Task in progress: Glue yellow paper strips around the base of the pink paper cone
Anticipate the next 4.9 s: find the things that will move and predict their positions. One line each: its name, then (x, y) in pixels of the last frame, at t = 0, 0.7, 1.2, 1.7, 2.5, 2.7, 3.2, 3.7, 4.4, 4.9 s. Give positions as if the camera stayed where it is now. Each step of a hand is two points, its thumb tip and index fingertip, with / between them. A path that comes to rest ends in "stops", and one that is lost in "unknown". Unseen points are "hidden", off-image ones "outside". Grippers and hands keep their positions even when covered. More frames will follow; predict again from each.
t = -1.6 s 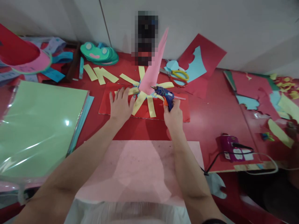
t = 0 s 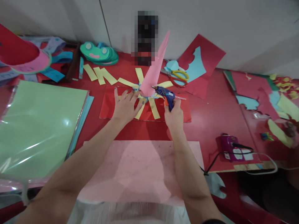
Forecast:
blue hot glue gun: (166, 94) (169, 93) (176, 91) (170, 95) (167, 98) (168, 98) (167, 99) (166, 97) stops
left hand: (141, 101)/(140, 91) (139, 106)/(140, 95) (139, 105)/(138, 93) (142, 105)/(144, 100) (142, 106)/(143, 99) (143, 106)/(143, 100) (143, 106)/(142, 105) stops
right hand: (166, 104)/(169, 102) (168, 103)/(171, 101) (171, 99)/(176, 100) (164, 100)/(171, 102) (163, 103)/(168, 103) (163, 103)/(168, 103) (161, 105)/(169, 104) (163, 106)/(169, 101) stops

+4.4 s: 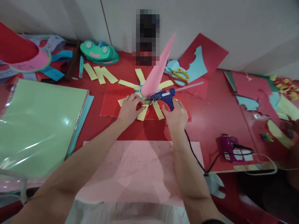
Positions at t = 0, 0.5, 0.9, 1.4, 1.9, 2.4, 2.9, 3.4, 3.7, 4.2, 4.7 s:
blue hot glue gun: (165, 96) (166, 96) (168, 96) (168, 98) (168, 100) (168, 100) (168, 100) (167, 100) (170, 99) (195, 90) (187, 90)
right hand: (165, 105)/(168, 99) (166, 106)/(169, 99) (166, 107)/(172, 99) (165, 106)/(171, 101) (163, 106)/(168, 106) (163, 105)/(168, 105) (163, 106)/(169, 103) (162, 105)/(167, 105) (165, 100)/(169, 106) (198, 93)/(186, 101) (193, 93)/(182, 100)

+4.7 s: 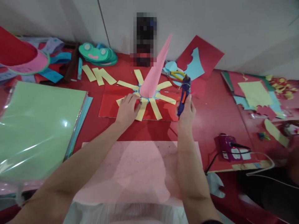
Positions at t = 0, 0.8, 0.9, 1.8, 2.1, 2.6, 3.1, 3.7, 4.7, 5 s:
blue hot glue gun: (185, 91) (168, 98) (168, 98) (174, 92) (193, 88) (167, 91) (163, 92) (162, 92) (165, 91) (161, 93)
right hand: (190, 93)/(181, 100) (167, 100)/(169, 104) (167, 100)/(169, 104) (169, 103)/(173, 103) (186, 101)/(177, 102) (167, 102)/(159, 106) (161, 103)/(154, 107) (160, 103)/(154, 107) (163, 104)/(157, 108) (159, 105)/(154, 109)

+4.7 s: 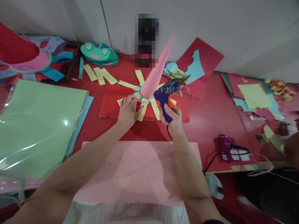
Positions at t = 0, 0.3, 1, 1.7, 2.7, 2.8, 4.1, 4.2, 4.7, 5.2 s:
blue hot glue gun: (166, 92) (162, 94) (163, 92) (159, 95) (165, 93) (165, 92) (205, 93) (207, 93) (206, 92) (204, 91)
left hand: (140, 106)/(140, 103) (140, 107)/(140, 103) (141, 106)/(140, 104) (140, 107)/(140, 103) (141, 106)/(140, 103) (141, 106)/(141, 103) (143, 107)/(145, 100) (143, 108)/(144, 100) (145, 109)/(146, 101) (145, 109)/(146, 102)
right hand: (164, 104)/(158, 109) (160, 106)/(154, 109) (161, 105)/(155, 107) (158, 106)/(152, 109) (162, 104)/(156, 108) (163, 104)/(156, 108) (207, 97)/(194, 101) (210, 96)/(197, 100) (207, 97)/(193, 100) (204, 97)/(190, 100)

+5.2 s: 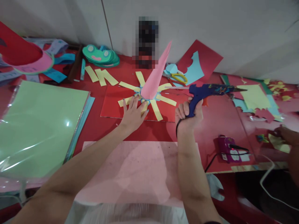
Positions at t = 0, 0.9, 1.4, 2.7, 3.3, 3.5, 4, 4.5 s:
blue hot glue gun: (203, 92) (201, 92) (200, 92) (196, 92) (180, 92) (173, 92) stops
left hand: (145, 110)/(146, 103) (150, 112)/(149, 102) (151, 114)/(148, 104) (152, 117)/(151, 105) (144, 105)/(146, 101) (141, 104)/(142, 98) (139, 104)/(141, 98) (133, 100)/(133, 93)
right hand: (204, 97)/(190, 100) (202, 96)/(188, 100) (202, 96)/(188, 100) (197, 96)/(184, 100) (175, 100)/(176, 103) (169, 103)/(170, 103) stops

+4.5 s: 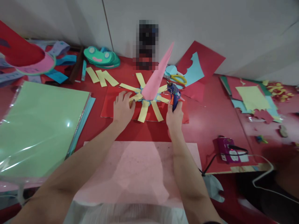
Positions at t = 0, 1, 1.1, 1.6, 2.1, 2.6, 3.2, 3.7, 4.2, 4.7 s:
blue hot glue gun: (174, 93) (174, 93) (174, 93) (174, 92) (173, 93) (171, 93) (172, 93) (177, 92) (168, 97) (158, 101)
left hand: (133, 100)/(133, 93) (118, 91)/(123, 94) (118, 91)/(123, 94) (123, 91)/(126, 91) (126, 97)/(131, 94) (131, 103)/(139, 104) (131, 96)/(138, 100) (133, 99)/(138, 98) (133, 99)/(137, 97) (128, 98)/(131, 94)

